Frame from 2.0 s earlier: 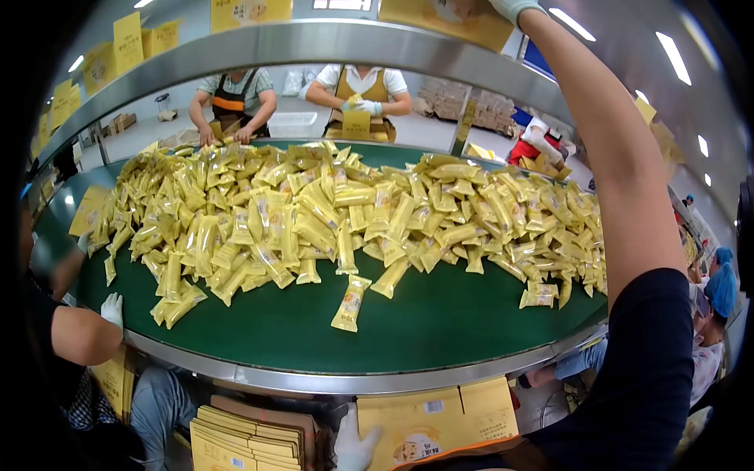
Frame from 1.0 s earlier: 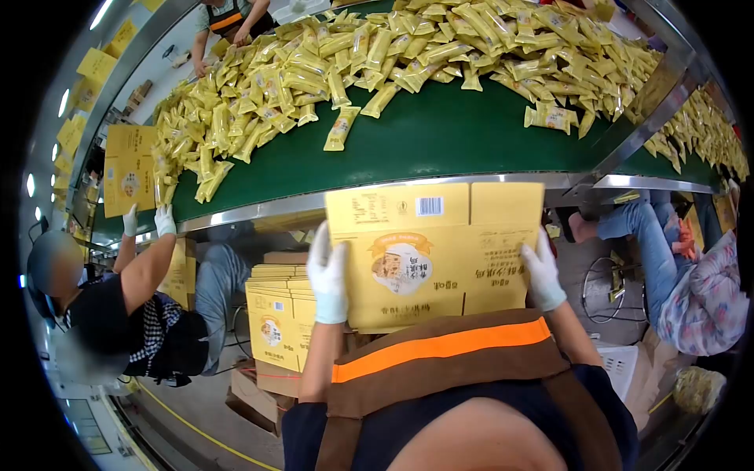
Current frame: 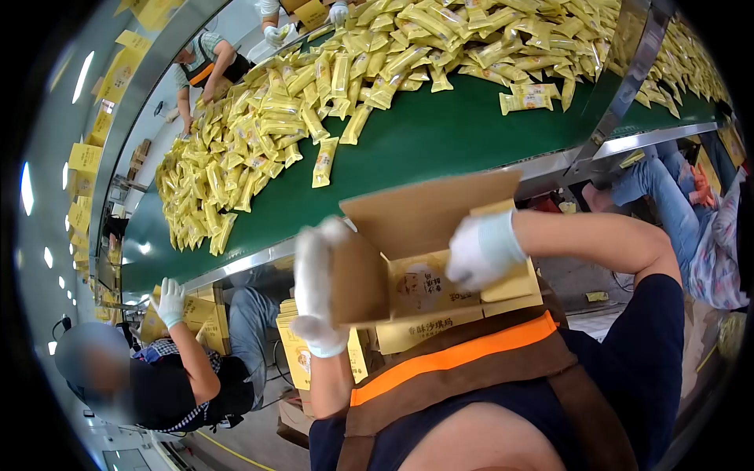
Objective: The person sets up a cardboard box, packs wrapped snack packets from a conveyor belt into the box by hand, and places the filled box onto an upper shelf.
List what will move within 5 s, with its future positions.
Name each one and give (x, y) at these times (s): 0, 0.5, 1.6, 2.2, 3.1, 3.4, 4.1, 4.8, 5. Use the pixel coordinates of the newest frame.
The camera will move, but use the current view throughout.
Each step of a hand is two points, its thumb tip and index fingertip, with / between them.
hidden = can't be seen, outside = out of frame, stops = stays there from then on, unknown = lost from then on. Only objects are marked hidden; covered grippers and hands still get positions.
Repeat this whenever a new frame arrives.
yellow cardboard box: (426, 253) (446, 272) (463, 264) (475, 268) (444, 261) (478, 235) (468, 249) (480, 266) (480, 266)
bunch of yellow snack packets: (324, 161) (324, 161) (324, 161) (324, 161) (324, 161) (324, 161) (324, 161) (328, 155) (344, 155)
left hand: (300, 343)/(322, 231) (430, 374)/(442, 263) (454, 268)/(462, 244) (487, 301)/(483, 226) (360, 236)/(368, 209) (435, 279)/(417, 258) (441, 263)/(439, 217) (334, 175)/(313, 160) (342, 175)/(330, 158)
right hand: (455, 291)/(470, 274) (475, 267)/(451, 215) (458, 302)/(456, 231) (486, 271)/(481, 210) (521, 247)/(495, 235) (514, 257)/(490, 229) (509, 251)/(501, 210) (435, 3)/outside (428, 57)/(421, 27)

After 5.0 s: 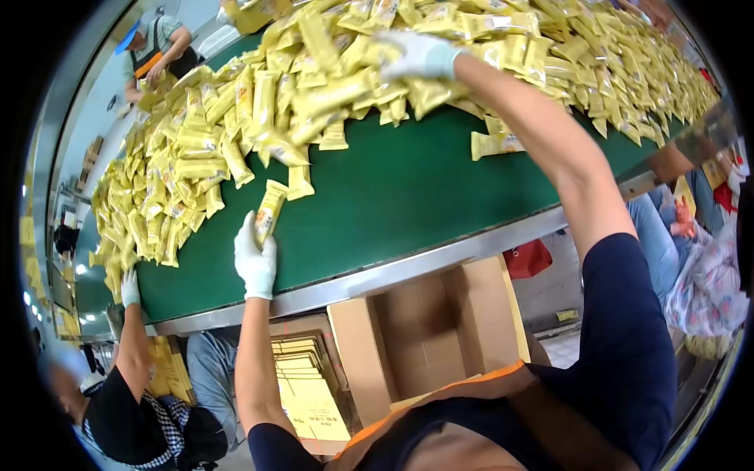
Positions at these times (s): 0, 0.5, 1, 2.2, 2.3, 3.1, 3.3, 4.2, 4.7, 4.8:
bunch of yellow snack packets: (269, 212) (298, 222) (299, 243) (327, 236) (331, 237) (331, 202) (355, 189) (375, 216) (426, 196) (426, 193)
bunch of yellow snack packets: hidden hidden (371, 94) (469, 194) (479, 188) (426, 197) (451, 198) (510, 179) (504, 178) (504, 177)
left hand: (267, 238)/(252, 215) (296, 248)/(274, 218) (305, 262)/(284, 240) (326, 256)/(310, 222) (329, 260)/(314, 223) (349, 202)/(329, 177) (371, 190)/(357, 176) (385, 250)/(358, 182) (432, 226)/(409, 165) (435, 225)/(403, 158)
right hand: (381, 77)/(377, 32) (361, 11)/outside (402, 111)/(378, 73) (481, 215)/(473, 177) (492, 214)/(485, 172) (451, 229)/(437, 193) (466, 225)/(460, 183) (522, 210)/(515, 163) (516, 206)/(507, 155) (516, 207)/(504, 156)

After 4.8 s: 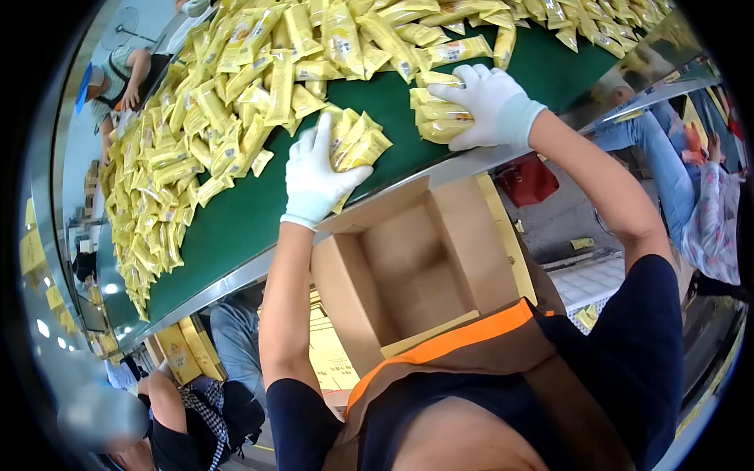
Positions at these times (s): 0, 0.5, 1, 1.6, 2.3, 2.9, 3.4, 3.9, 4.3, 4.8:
bunch of yellow snack packets: (352, 145) (357, 147) (318, 153) (391, 281) (427, 242) (405, 237) stops
bunch of yellow snack packets: (441, 110) (439, 95) (433, 128) (407, 319) (427, 327) (432, 294) stops
bunch of yellow snack packets: hidden hidden hidden hidden hidden hidden (260, 186) (352, 176) (341, 183) (306, 191)
bunch of yellow snack packets: hidden hidden hidden hidden hidden hidden (450, 107) (463, 88) (391, 66) (448, 99)
left hand: (368, 174)/(324, 116) (366, 179)/(339, 118) (327, 172)/(280, 122) (385, 334)/(390, 217) (425, 272)/(438, 216) (242, 139)/(207, 124) (254, 208)/(245, 177) (346, 201)/(343, 165) (334, 206)/(329, 168) (312, 211)/(290, 183)
right hand: (457, 140)/(434, 86) (462, 127)/(430, 65) (471, 204)/(397, 113) (416, 312)/(393, 301) (460, 338)/(451, 331) (303, 25)/(312, 1) (398, 110)/(358, 98) (459, 107)/(472, 73) (374, 81)/(395, 66) (458, 126)/(457, 85)

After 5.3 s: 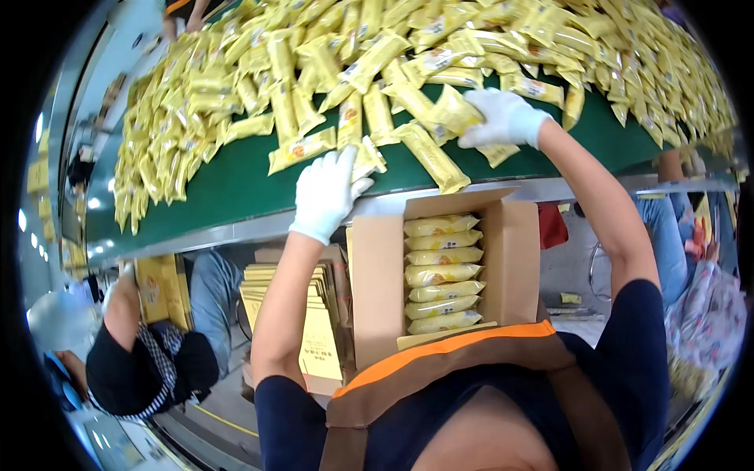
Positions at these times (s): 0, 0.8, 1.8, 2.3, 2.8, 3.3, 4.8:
bunch of yellow snack packets: (364, 160) (313, 166) (382, 125) (309, 155) (346, 168) (338, 163) (454, 321)
bunch of yellow snack packets: (465, 120) (519, 109) (505, 135) (506, 135) (505, 136) (464, 268) (448, 241)
left hand: (364, 180)/(349, 149) (318, 199)/(304, 146) (401, 147)/(361, 87) (333, 160)/(309, 128) (358, 203)/(320, 140) (350, 187)/(308, 123) (463, 302)/(475, 277)
right hand: (466, 143)/(472, 110) (523, 135)/(524, 96) (515, 164)/(520, 120) (522, 167)/(523, 123) (517, 164)/(511, 100) (502, 279)/(446, 247) (502, 355)/(477, 344)

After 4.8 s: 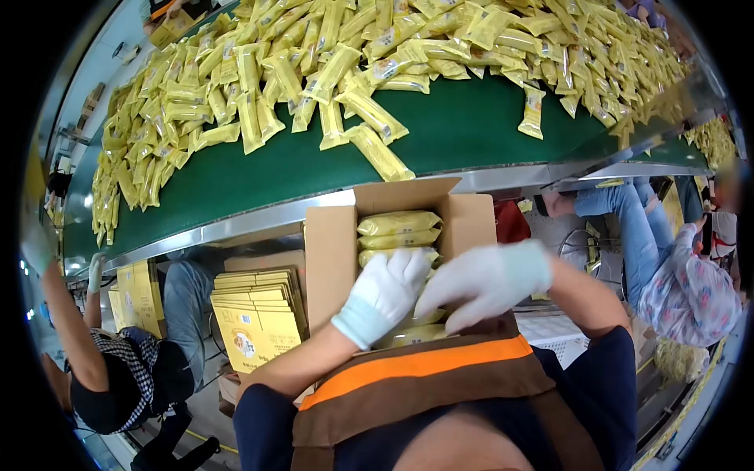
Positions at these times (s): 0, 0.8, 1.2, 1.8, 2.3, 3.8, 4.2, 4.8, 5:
yellow cardboard box: hidden hidden hidden hidden hidden (406, 256) (396, 266) (374, 283) (378, 282)
bunch of yellow snack packets: hidden (308, 117) (309, 135) (277, 120) (419, 235) hidden hidden hidden hidden
bunch of yellow snack packets: hidden (382, 115) (405, 117) (488, 130) (399, 308) hidden hidden hidden hidden
left hand: (413, 284)/(423, 260) (324, 146)/(338, 117) (309, 157)/(295, 122) (295, 135)/(285, 118) (399, 253)/(423, 217) unknown
right hand: (452, 328)/(425, 318) (392, 132)/(382, 99) (418, 135)/(411, 98) (506, 149)/(480, 120) (423, 317)/(409, 298) unknown

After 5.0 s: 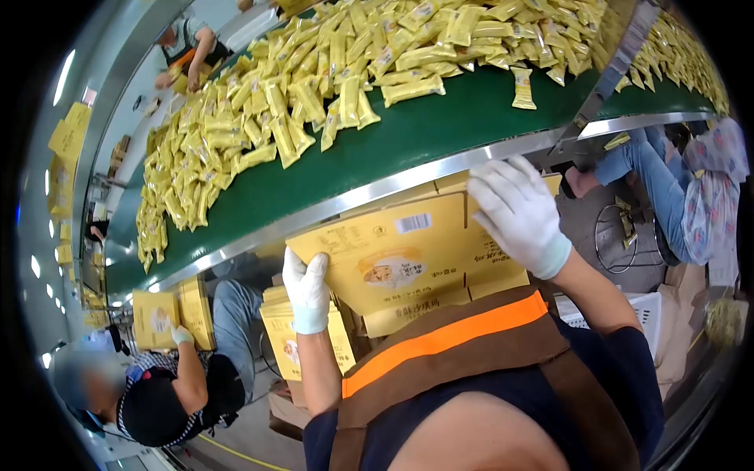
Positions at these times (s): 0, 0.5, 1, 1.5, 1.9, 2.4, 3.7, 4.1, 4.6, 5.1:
yellow cardboard box: (406, 247) (387, 229) (433, 263) (416, 256) (437, 227) (419, 220) (417, 229) stops
bunch of yellow snack packets: hidden hidden hidden hidden hidden hidden (287, 155) (364, 165) (356, 166) (345, 174)
bunch of yellow snack packets: hidden hidden hidden hidden hidden hidden (386, 66) (382, 122) (455, 72) (466, 95)
left hand: (320, 253)/(309, 228) (263, 278)/(246, 198) (388, 338)/(426, 287) (408, 249)/(384, 194) (362, 250)/(361, 224) (424, 247)/(411, 223) (302, 167)/(277, 157) (345, 184)/(352, 148) (338, 184)/(337, 154) (334, 189)/(325, 165)
right hand: (477, 213)/(472, 184) (416, 251)/(419, 248) (477, 225)/(459, 197) (506, 206)/(495, 208) (494, 263)/(472, 244) (439, 320)/(438, 298) (394, 87)/(404, 65) (386, 138)/(389, 118) (457, 69)/(467, 69) (466, 111)/(481, 99)

